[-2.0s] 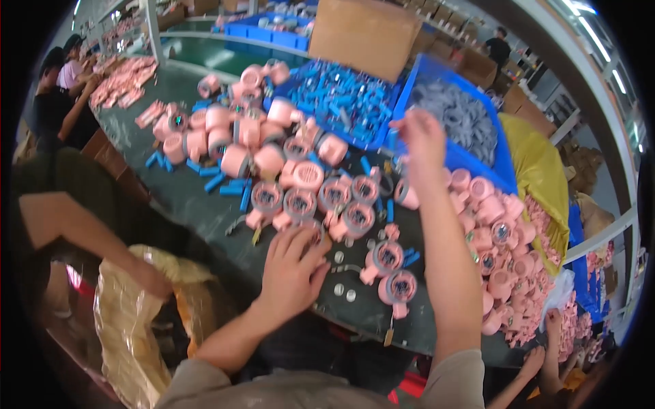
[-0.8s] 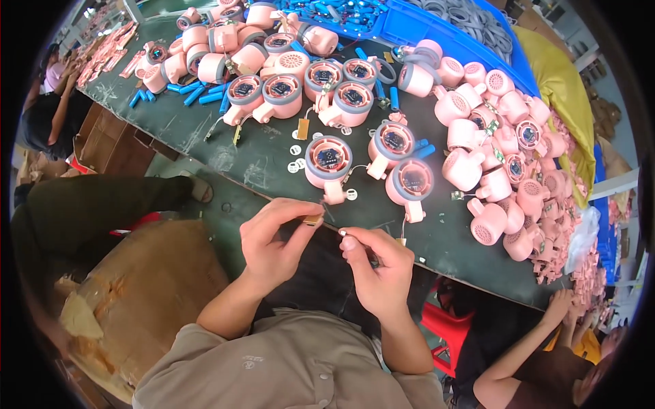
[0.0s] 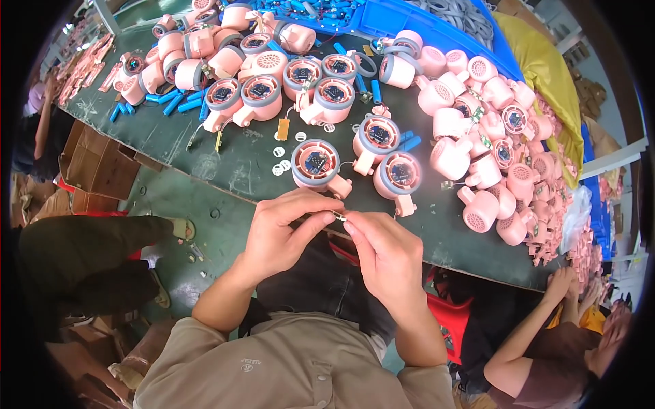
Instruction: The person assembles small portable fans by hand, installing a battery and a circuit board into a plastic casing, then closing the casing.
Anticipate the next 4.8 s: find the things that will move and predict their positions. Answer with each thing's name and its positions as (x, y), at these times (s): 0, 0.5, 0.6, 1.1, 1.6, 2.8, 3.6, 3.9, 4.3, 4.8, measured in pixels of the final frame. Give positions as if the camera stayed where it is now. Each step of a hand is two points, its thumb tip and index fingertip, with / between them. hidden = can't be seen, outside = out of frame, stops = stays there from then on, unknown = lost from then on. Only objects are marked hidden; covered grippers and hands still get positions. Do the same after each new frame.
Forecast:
pink fan casing with grey ring: (315, 165) (316, 164) (315, 164) (323, 178) (323, 178) hidden (198, 19) stops
pink fan casing with grey ring: (223, 97) (223, 97) (223, 97) (223, 97) (223, 97) (223, 97) (237, 124) (236, 132) (241, 140) (326, 165)
handful of blue batteries: hidden hidden hidden hidden hidden hidden hidden (326, 3) outside (405, 115)
left hand: (331, 219)/(339, 204) (333, 223)/(340, 212) (333, 227)/(341, 216) (335, 245)/(341, 232) (332, 243)/(337, 232) (208, 29)/(202, 19) (249, 155)/(233, 134) (246, 157)/(235, 142) (250, 171)/(244, 150) (309, 201)/(309, 157)
right hand: (350, 226)/(353, 216) (351, 230)/(359, 225) (350, 231)/(357, 226) (349, 239)/(352, 229) (343, 243)/(350, 235) (320, 59)/(325, 49) (318, 5)/outside (322, 9)/(337, 0) outside (405, 100)/(403, 93)

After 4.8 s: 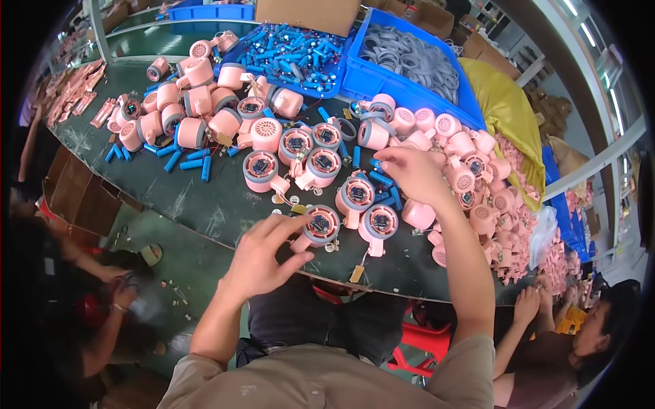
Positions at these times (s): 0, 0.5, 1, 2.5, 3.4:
pink fan casing with grey ring: (319, 225) (314, 222) (314, 225) (319, 228) (317, 240)
blue battery with wire: hidden hidden (414, 146) (352, 272) hidden
left hand: (305, 254)/(305, 219) (277, 250)/(282, 239) (283, 253)/(286, 241) (308, 258)/(311, 247) (313, 278)/(312, 268)
right hand: (381, 162)/(379, 155) (403, 153)/(413, 123) (436, 139)/(439, 122) (325, 263)/(327, 255) (322, 279)/(326, 270)

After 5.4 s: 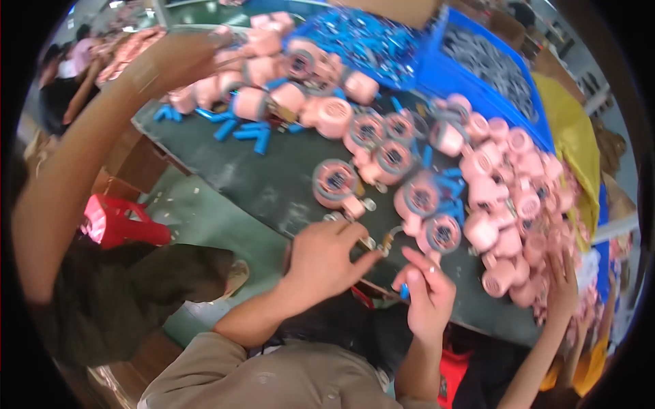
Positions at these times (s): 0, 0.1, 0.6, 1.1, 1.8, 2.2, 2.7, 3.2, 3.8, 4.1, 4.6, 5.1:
pink fan casing with grey ring: (335, 183) (327, 182) (318, 184) (327, 200) (332, 206) (334, 207) (262, 59) (270, 45) stops
pink fan casing with grey ring: (365, 133) (365, 133) (365, 133) (365, 133) (365, 133) (365, 133) (365, 133) (365, 133) (339, 165) (340, 175) stops
left hand: (369, 252)/(357, 237) (363, 255)/(356, 240) (307, 241)/(305, 228) (339, 248)/(348, 229) (337, 264)/(338, 250) (337, 272)/(336, 261) (248, 13)/(250, 12) (344, 180)/(339, 155) (316, 206)/(315, 188) (335, 217)/(338, 199) (336, 215)/(346, 195) (336, 217)/(345, 197)
right hand: (406, 271)/(402, 252) (400, 274)/(400, 253) (364, 258)/(361, 248) (354, 255)/(357, 246) (351, 266)/(355, 261) (346, 271)/(350, 264) (443, 166)/(444, 152) (498, 165)/(494, 162) (377, 215)/(375, 204) (352, 221)/(352, 210) (352, 220)/(357, 211) (353, 221)/(356, 213)

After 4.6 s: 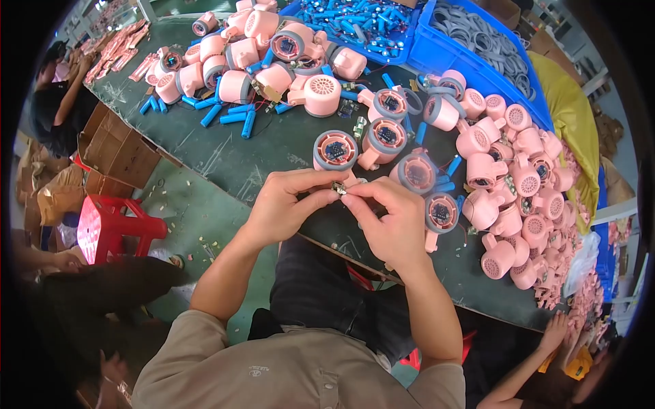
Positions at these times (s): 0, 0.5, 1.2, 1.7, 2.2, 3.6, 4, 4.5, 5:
pink fan casing with grey ring: (336, 152) (334, 154) (345, 175) (355, 176) (338, 180) (245, 40) stops
pink fan casing with grey ring: (385, 138) (385, 138) (385, 138) (385, 138) (385, 138) (385, 138) (385, 138) (377, 138) (370, 147)
blue battery with wire: hidden hidden hidden hidden hidden hidden hidden (494, 156) (349, 227)
left hand: (331, 196)/(341, 175) (331, 197)/(340, 177) (319, 220)/(322, 205) (332, 223)/(325, 212) (332, 226)/(330, 215) (309, 73)/(310, 50) (368, 175)/(369, 139) (348, 181)/(362, 159) (334, 194)/(339, 176)
right hand: (348, 200)/(353, 191) (348, 201)/(352, 193) (338, 227)/(342, 218) (346, 228)/(354, 218) (341, 231)/(351, 222) (435, 158)/(435, 153) (450, 157)/(447, 152) (498, 144)/(504, 133) (348, 217)/(359, 196)

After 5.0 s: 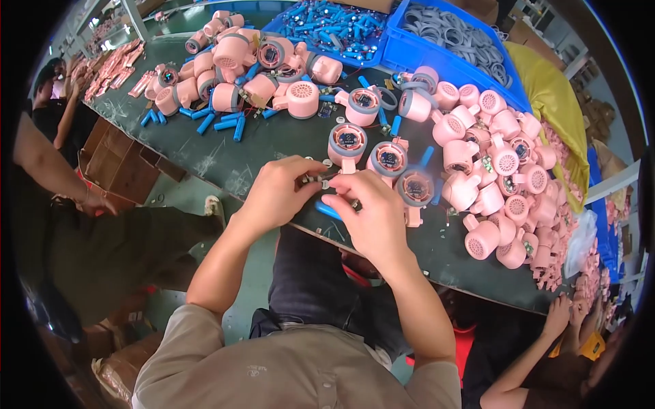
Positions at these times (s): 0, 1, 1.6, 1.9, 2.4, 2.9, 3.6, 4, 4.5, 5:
pink fan casing with grey ring: (347, 142) (346, 149) (342, 167) (341, 170) (341, 183) (323, 189) (231, 142) stops
pink fan casing with grey ring: (362, 105) (362, 105) (362, 105) (362, 105) (362, 105) (362, 105) (359, 141) (330, 163) (334, 166) (349, 182)
blue battery with wire: (329, 210) (332, 216) hidden hidden hidden (327, 197) (304, 84) hidden hidden hidden
blue battery with wire: hidden hidden hidden hidden hidden hidden hidden (384, 124) (365, 141) (389, 215)
left hand: (317, 186)/(320, 169) (324, 194)/(324, 181) (334, 195)/(339, 182) (335, 201)/(337, 190) (331, 228)/(332, 218) (313, 157)/(310, 148) (338, 158)/(330, 123) (285, 178)/(286, 156) (304, 157)/(313, 143) (334, 196)/(343, 181)
right hand: (328, 203)/(336, 182) (359, 236)/(356, 224) (350, 202)/(350, 192) (349, 205)/(355, 200) (347, 227)/(350, 218) (349, 168)/(354, 153) (369, 159)/(354, 126) (375, 136)/(366, 120) (363, 113)/(363, 108) (350, 205)/(353, 199)

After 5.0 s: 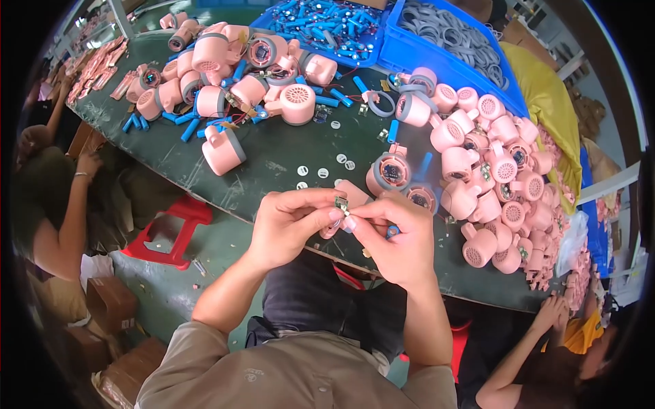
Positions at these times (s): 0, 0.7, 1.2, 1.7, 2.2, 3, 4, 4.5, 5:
pink fan casing with grey ring: (350, 196) (349, 199) (347, 207) (332, 215) (296, 172) (248, 114) stops
pink fan casing with grey ring: (389, 174) (389, 174) (389, 174) (389, 174) (389, 174) (339, 192) (321, 208) (322, 212) (323, 228)
blue battery with wire: (392, 232) (390, 243) (378, 232) (365, 220) hidden hidden hidden hidden hidden
left hand: (335, 212)/(344, 196) (344, 224)/(350, 213) (351, 246)/(356, 237) (341, 180)/(346, 172) (288, 82)/(284, 63) (303, 166)/(309, 162) (349, 172)/(355, 162) (352, 177)/(355, 169) (346, 216)/(350, 210)
right hand: (351, 222)/(355, 216) (359, 225)/(364, 222) (357, 245)/(367, 238) (360, 191)/(369, 181) (412, 149)/(411, 139) (401, 142)/(398, 141) (365, 189)/(367, 186) (365, 184)/(372, 187) (358, 221)/(368, 213)

